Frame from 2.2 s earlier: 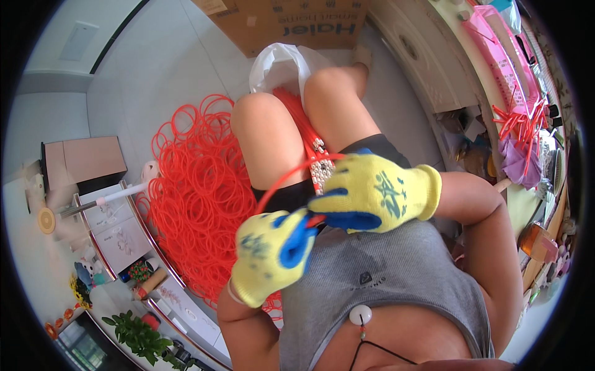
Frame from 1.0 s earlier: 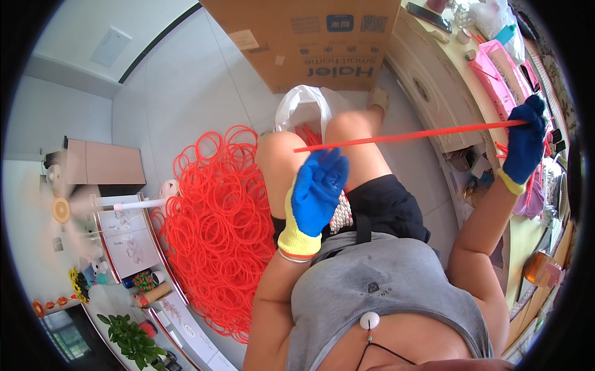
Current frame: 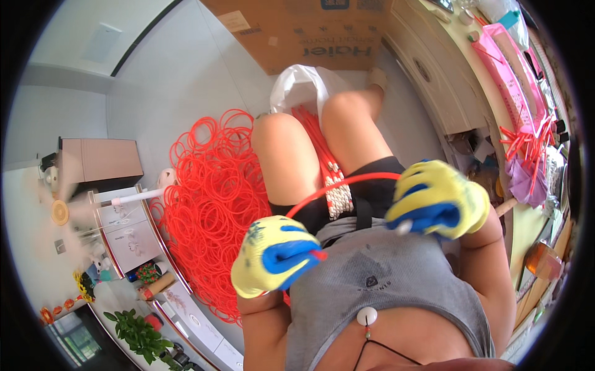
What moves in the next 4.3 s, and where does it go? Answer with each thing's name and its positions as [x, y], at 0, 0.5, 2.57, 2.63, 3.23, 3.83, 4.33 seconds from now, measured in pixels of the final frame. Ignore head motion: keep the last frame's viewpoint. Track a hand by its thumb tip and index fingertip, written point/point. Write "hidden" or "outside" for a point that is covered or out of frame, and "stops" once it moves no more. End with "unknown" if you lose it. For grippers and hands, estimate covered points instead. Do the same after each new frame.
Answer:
red plastic tube: hidden hidden [419, 97] [423, 101] [364, 131] [345, 189] [339, 189]
left hand: [313, 264]/[310, 251] [329, 244]/[328, 231] [317, 180]/[335, 169] [316, 164]/[338, 155] [221, 160]/[224, 148] [323, 253]/[325, 240] [334, 247]/[341, 233]
right hand: [415, 234]/[395, 214] [371, 237]/[349, 219] unknown

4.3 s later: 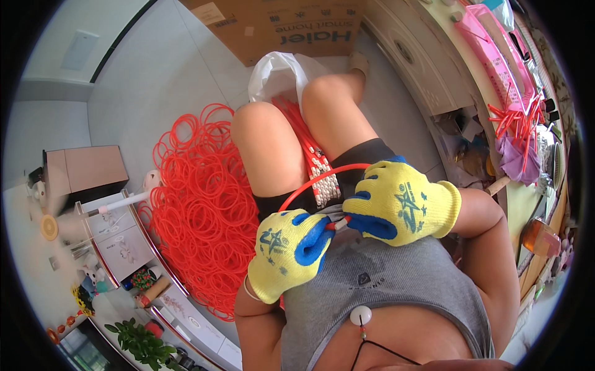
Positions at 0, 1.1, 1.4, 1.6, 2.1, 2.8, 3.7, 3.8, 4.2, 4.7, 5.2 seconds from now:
red plastic tube: [324, 175] [323, 176] [325, 177] [326, 178] [207, 180] hidden hidden hidden hidden hidden hidden
red plastic tube: hidden hidden hidden hidden hidden hidden [341, 101] [341, 100] [309, 131] [329, 167] [326, 169]
left hand: [324, 236]/[330, 222] [327, 232]/[332, 218] [322, 233]/[329, 213] [324, 234]/[333, 219] [198, 249]/[188, 238] [253, 208]/[247, 192] [218, 147]/[224, 121] [212, 148]/[216, 123] [149, 195]/[166, 212] [314, 235]/[313, 223] [323, 233]/[322, 219]
right hand: [359, 229]/[349, 208] [359, 224]/[343, 210] [362, 224]/[351, 212] [359, 230]/[342, 215] [339, 146]/[318, 126] [334, 116]/[318, 99] [481, 72]/[477, 58] [477, 68]/[473, 55] [454, 49]/[452, 34] [380, 219]/[362, 203] [363, 223]/[347, 206]

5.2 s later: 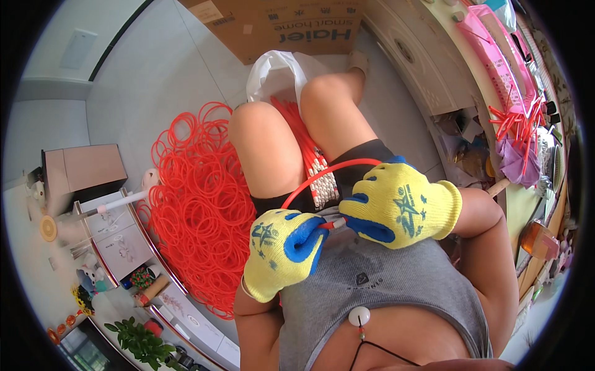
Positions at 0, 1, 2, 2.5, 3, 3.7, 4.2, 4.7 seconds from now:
red plastic tube: [324, 172] [320, 171] [198, 188] hidden hidden hidden hidden hidden
red plastic tube: hidden hidden hidden hidden [417, 95] [336, 153] [323, 176] [321, 173]
left hand: [321, 236]/[320, 222] [328, 228]/[331, 219] [203, 254]/[193, 247] [233, 222]/[224, 210] [290, 151]/[312, 133] [151, 203]/[180, 219] [306, 242]/[302, 229] [317, 236]/[313, 227]
right hand: [361, 226]/[346, 209] [361, 226]/[341, 210] [333, 144]/[314, 129] [319, 143]/[305, 139] unknown

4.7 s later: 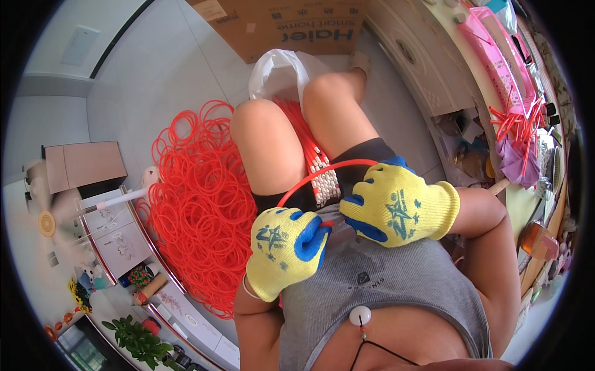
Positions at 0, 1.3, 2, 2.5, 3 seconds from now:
red plastic tube: [323, 171] [311, 177] [309, 196] [314, 217] [311, 186]
left hand: [319, 233]/[315, 224] [291, 238]/[290, 228] [178, 205]/[193, 218] [172, 254]/[197, 257] [289, 266]/[285, 247]
right hand: [365, 226]/[350, 211] [377, 206]/[349, 176] [377, 102]/[352, 97] [439, 151]/[408, 177] [378, 229]/[355, 213]

